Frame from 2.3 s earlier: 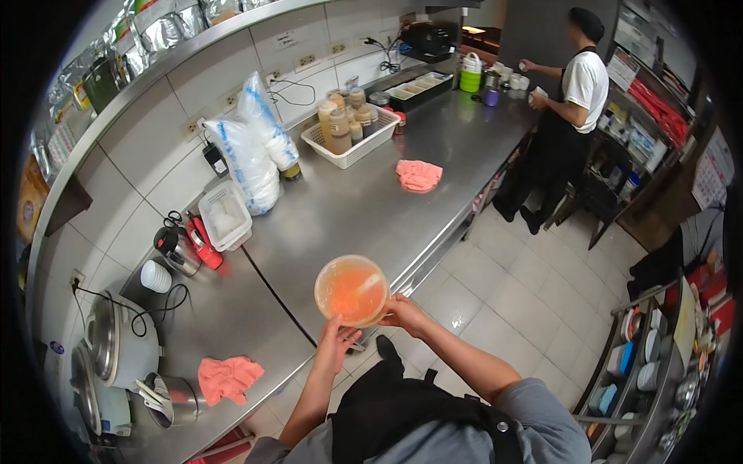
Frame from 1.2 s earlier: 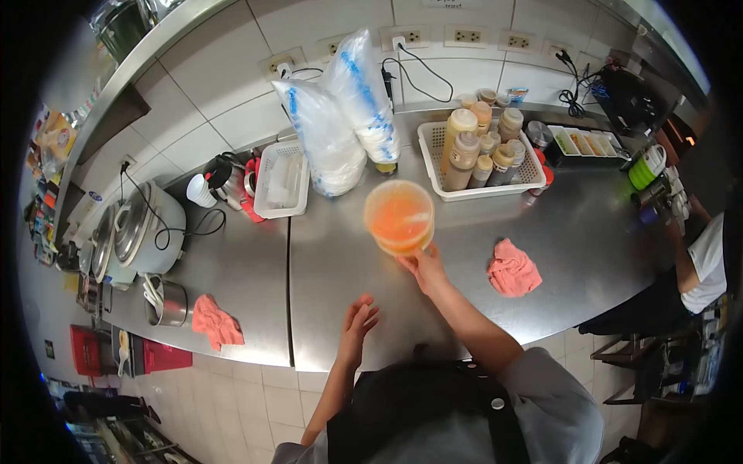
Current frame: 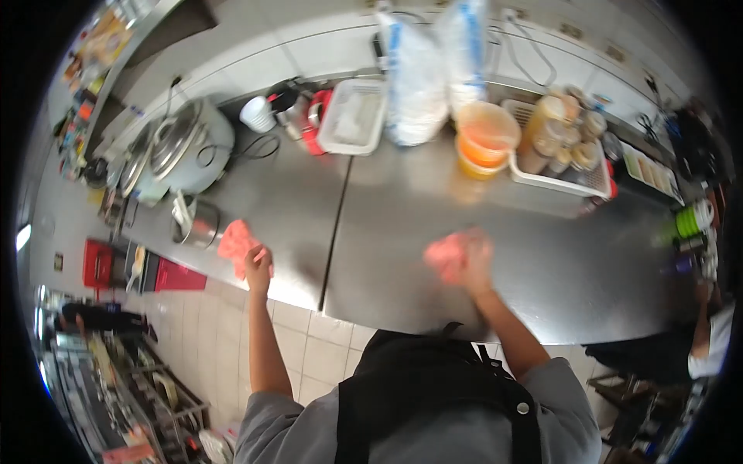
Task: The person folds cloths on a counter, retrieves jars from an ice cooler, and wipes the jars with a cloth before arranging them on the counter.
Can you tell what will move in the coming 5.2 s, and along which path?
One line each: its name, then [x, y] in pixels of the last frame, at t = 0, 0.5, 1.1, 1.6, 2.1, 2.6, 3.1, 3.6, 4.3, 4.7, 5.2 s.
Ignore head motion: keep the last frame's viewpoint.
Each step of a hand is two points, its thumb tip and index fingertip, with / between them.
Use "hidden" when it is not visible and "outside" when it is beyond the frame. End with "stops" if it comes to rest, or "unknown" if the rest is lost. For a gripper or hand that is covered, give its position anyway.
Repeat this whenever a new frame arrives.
pink cloth: [450, 256] [364, 266] [529, 271] [617, 239] [646, 298] [611, 317] [473, 346] [474, 355] [497, 324] [488, 309] [518, 298]
pink cloth: [238, 245] [245, 246] [381, 256] [433, 262] [437, 261] [406, 284] [398, 294] stops
left hand: [266, 252]/[261, 246] [260, 249]/[250, 244] [412, 291]/[411, 279] [465, 281]/[463, 256] [466, 274]/[461, 248] [423, 294]/[418, 272] [475, 371]/[468, 345] [459, 380]/[458, 371] [428, 381]/[463, 348] [433, 348]/[427, 337] [427, 332]/[413, 314]
right hand: [455, 254]/[461, 236] [361, 286]/[355, 274] [517, 267]/[532, 253] [620, 225]/[627, 220] [655, 280]/[661, 284] [613, 309]/[627, 305] [493, 356]/[484, 345] [502, 371]/[501, 365] [546, 295]/[526, 291] [546, 281]/[531, 271] [589, 244]/[584, 230]

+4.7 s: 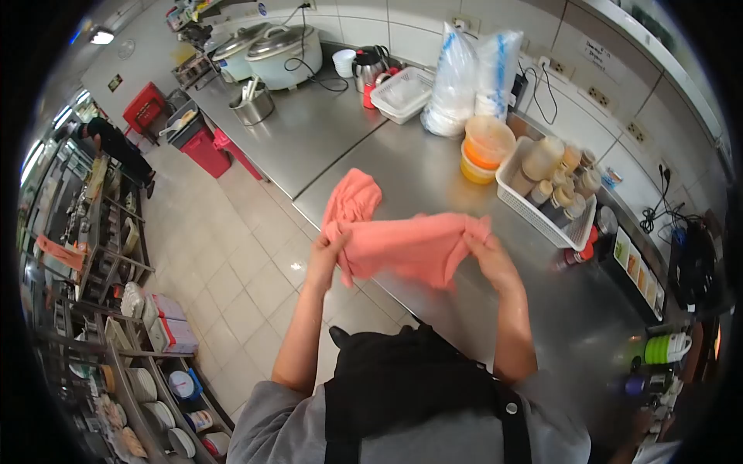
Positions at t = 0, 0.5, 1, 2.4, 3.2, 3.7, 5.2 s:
pink cloth: [409, 247] [444, 247] [475, 236] [463, 242] [467, 263] [464, 265] [477, 247]
left hand: [345, 234]/[348, 230] [348, 209]/[348, 196] [463, 283]/[493, 265] [374, 210]/[375, 203] [403, 271]/[399, 263] [417, 239]/[419, 224] [356, 245]/[348, 232]
right hand: [465, 236]/[458, 225] [520, 227]/[522, 219] [482, 212]/[481, 208] [534, 252]/[534, 243] [510, 295]/[512, 295] [514, 272]/[525, 267] [468, 249]/[478, 231]

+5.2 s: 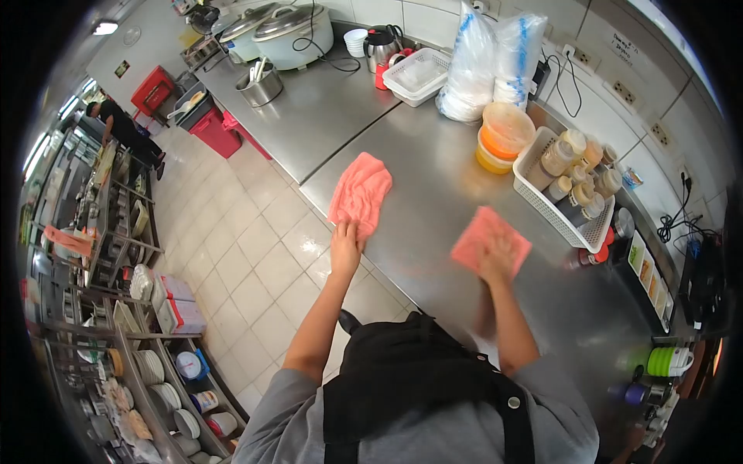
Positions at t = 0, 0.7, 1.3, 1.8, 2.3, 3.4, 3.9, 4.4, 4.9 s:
pink cloth: [490, 244] [529, 261] stops
pink cloth: [361, 195] [431, 291] [438, 280] [445, 277] [436, 197] [428, 231] [415, 250] [453, 235] [438, 245]
left hand: [364, 234]/[356, 221] [441, 285]/[448, 252] [429, 247]/[426, 250] [373, 267]/[363, 262] [327, 188]/[318, 184] [407, 255]/[404, 229] [437, 247]/[434, 204] [429, 196]/[424, 181] [411, 300]/[416, 293]
right hand: [480, 243]/[492, 225] [451, 262]/[445, 247] [471, 265]/[475, 267] [516, 268]/[524, 264] [562, 189]/[561, 189] [475, 238]/[492, 233] [441, 258]/[433, 247] [501, 193]/[503, 179] [470, 303]/[464, 299]

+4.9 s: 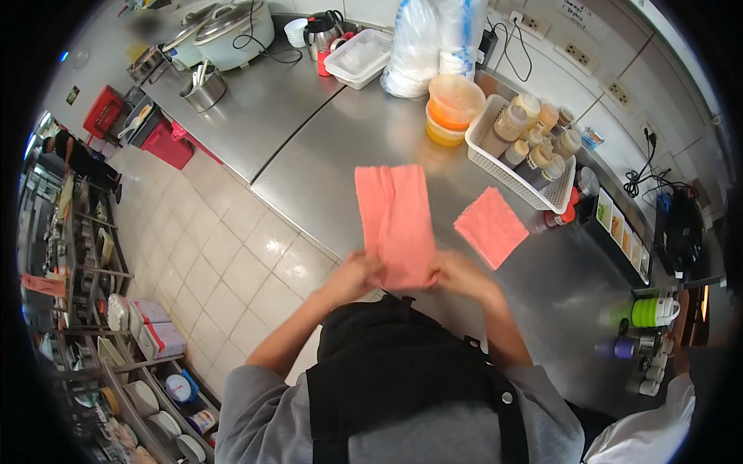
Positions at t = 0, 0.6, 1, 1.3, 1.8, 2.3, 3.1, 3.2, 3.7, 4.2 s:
pink cloth: [491, 227] [491, 227] [486, 229] [455, 222] stops
pink cloth: [396, 225] [397, 210] [395, 213] [393, 208] [390, 200] stops
dark sauce squeeze bottle: [533, 164] [533, 164] [533, 164] [533, 164] [533, 164] [535, 161] [541, 132] [515, 156] [365, 209] [338, 211]
clear bottle cap: [542, 152] [542, 152] [542, 152] [542, 152] [542, 152] [545, 148] [565, 112] [533, 134] [367, 197] [339, 206]
left hand: [376, 285]/[380, 277] [386, 206]/[394, 179] [416, 227]/[423, 203] unknown
right hand: [437, 280]/[430, 277] [432, 196]/[443, 175] [472, 233]/[487, 215] [440, 226]/[451, 203] [492, 179]/[482, 174] [528, 136]/[536, 136] [559, 114]/[573, 109] [519, 143]/[534, 129] [350, 207]/[371, 186] [320, 216]/[302, 197]

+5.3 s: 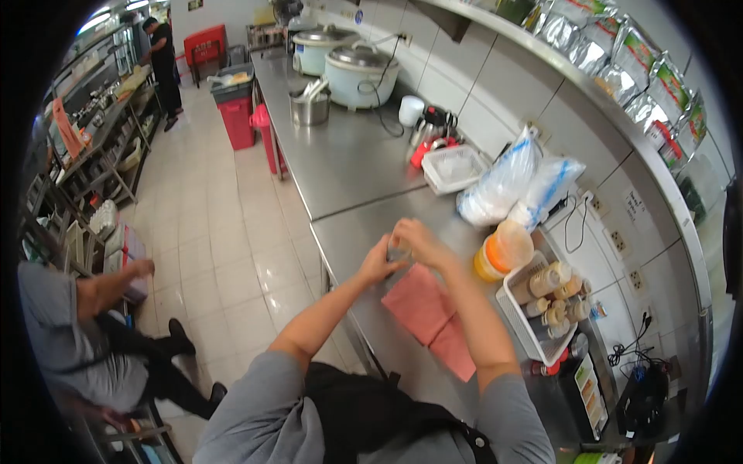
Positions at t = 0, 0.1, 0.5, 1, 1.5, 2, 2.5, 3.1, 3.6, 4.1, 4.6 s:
clear bottle cap: [401, 242] [403, 238] [415, 258] hidden hidden hidden hidden hidden hidden hidden hidden
left hand: [407, 265]/[396, 236] [407, 269]/[394, 234] [302, 308]/[285, 287] [217, 350]/[217, 353] [199, 238]/[197, 234] [272, 438]/[278, 440] [316, 458]/[316, 458] outside outside unknown
right hand: [408, 245]/[396, 242] [413, 241]/[401, 235] [410, 263]/[414, 252] [454, 210]/[461, 195] [242, 208]/[236, 200] [154, 230]/[147, 225] [219, 357]/[220, 352] outside outside outside unknown

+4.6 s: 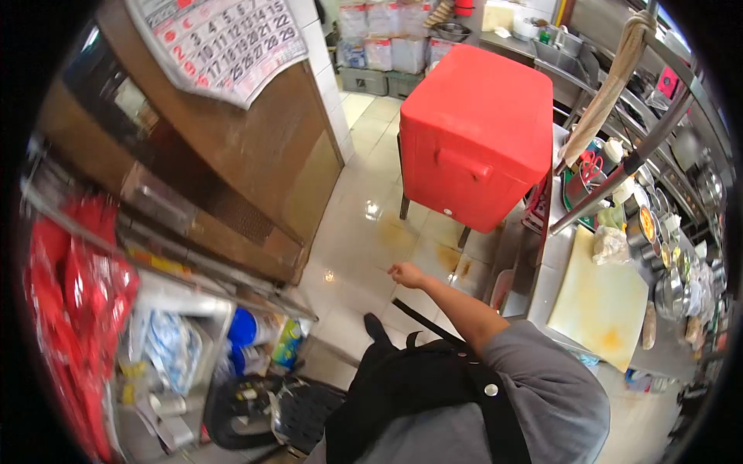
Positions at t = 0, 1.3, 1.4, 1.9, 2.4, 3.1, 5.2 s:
red cooler lid: [482, 107] [486, 108] [484, 105] [535, 68] [556, 90] [568, 77] hidden
left hand: [346, 401]/[348, 400] [436, 62]/[441, 77] [437, 56]/[443, 73] [496, 11]/[503, 7] [528, 13]/[534, 7] [534, 14]/[544, 9] unknown
right hand: [395, 278]/[392, 276] [427, 134]/[424, 134] [428, 133]/[425, 133] [505, 86]/[503, 83] [533, 94]/[533, 92] [469, 171]/[471, 171] unknown

